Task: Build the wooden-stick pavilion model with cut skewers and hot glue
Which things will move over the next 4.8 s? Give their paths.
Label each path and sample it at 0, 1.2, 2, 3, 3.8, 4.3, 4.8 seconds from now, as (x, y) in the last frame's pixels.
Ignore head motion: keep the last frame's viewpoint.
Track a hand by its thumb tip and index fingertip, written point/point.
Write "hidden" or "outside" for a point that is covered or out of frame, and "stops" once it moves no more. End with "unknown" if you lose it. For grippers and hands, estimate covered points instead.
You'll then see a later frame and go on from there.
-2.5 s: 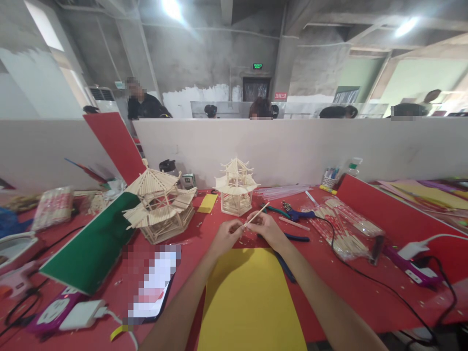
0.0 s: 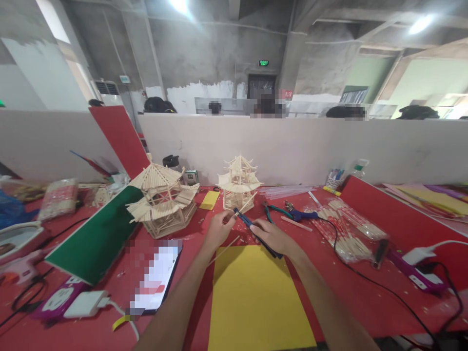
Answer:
blue-handled cutting pliers: (256, 232) (254, 234) (258, 216) (251, 228) (246, 232) (245, 232) (252, 229)
short wooden stick: (246, 205) (249, 210) hidden (243, 210) (238, 211) stops
left hand: (236, 218)/(237, 221) (233, 222)/(235, 224) (240, 240)/(238, 242) (231, 219)/(239, 209) (237, 232)/(241, 219) (236, 233)/(240, 219) (237, 229)/(241, 220)
right hand: (251, 226)/(253, 233) (247, 228)/(251, 235) (257, 217)/(255, 217) (248, 226)/(252, 234) (243, 230)/(250, 238) (242, 230)/(249, 239) (247, 230)/(254, 230)

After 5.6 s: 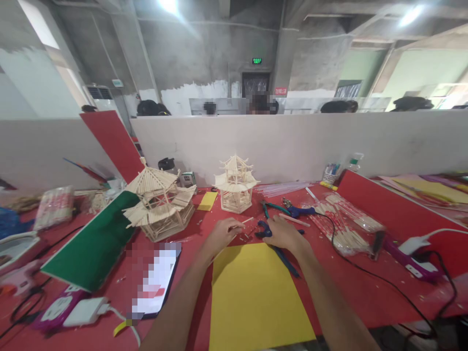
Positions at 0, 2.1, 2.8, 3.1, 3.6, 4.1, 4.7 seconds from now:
short wooden stick: (244, 222) (259, 210) (258, 213) stops
right hand: (267, 240)/(268, 228) (256, 215)/(254, 215) (252, 220)/(252, 218) (251, 221)/(251, 219) (250, 221)/(251, 220) (247, 226)/(248, 223) (248, 223)/(250, 218)

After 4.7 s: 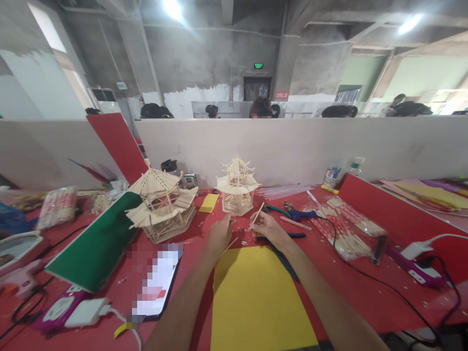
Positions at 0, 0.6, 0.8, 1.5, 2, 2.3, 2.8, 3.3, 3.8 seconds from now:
left hand: (234, 222)/(237, 219) (245, 226)/(246, 228) (245, 226)/(246, 228) (247, 228)/(249, 229) stops

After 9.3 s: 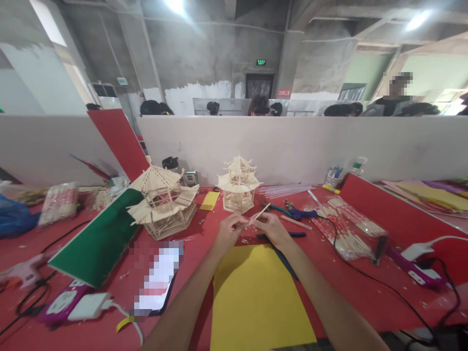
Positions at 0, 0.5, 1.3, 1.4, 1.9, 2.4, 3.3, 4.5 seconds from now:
blue-handled cutting pliers: (281, 250) (281, 250) (281, 250) (281, 250) (281, 250) (281, 250) (279, 239) (259, 232)
short wooden stick: (260, 213) (261, 212) (260, 213) (260, 213) (260, 213) (257, 212) (246, 204) (247, 205)
left hand: (249, 225)/(249, 226) (247, 224)/(249, 226) (250, 225)/(250, 232) (251, 225)/(250, 232) (250, 226)/(249, 233) (247, 224)/(247, 230) (237, 217)/(238, 223) (238, 217)/(240, 222)
right hand: (252, 222)/(251, 220) (251, 222)/(250, 221) (250, 223)/(250, 222) (251, 223)/(250, 222) (251, 223)/(250, 221) (252, 224)/(248, 219) (275, 242)/(275, 230) (255, 225)/(252, 229)

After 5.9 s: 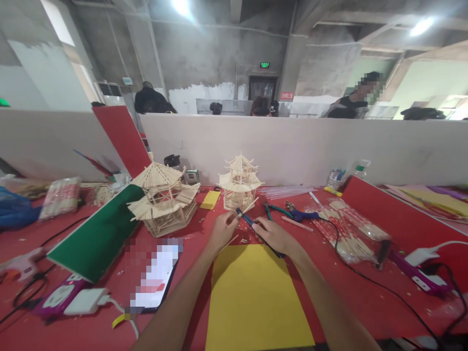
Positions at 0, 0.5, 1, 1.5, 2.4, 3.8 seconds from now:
short wooden stick: (249, 206) (247, 206) (247, 206) (246, 207) hidden (242, 213)
left hand: (238, 219)/(239, 225) (236, 218)/(237, 224) (236, 219)/(236, 225) (236, 218)/(237, 223) (240, 235)/(237, 241) (236, 232)/(246, 220)
right hand: (253, 226)/(253, 231) (253, 225)/(254, 232) (252, 226)/(253, 232) (250, 226)/(252, 231) (252, 226)/(253, 223) (252, 236)/(253, 238)

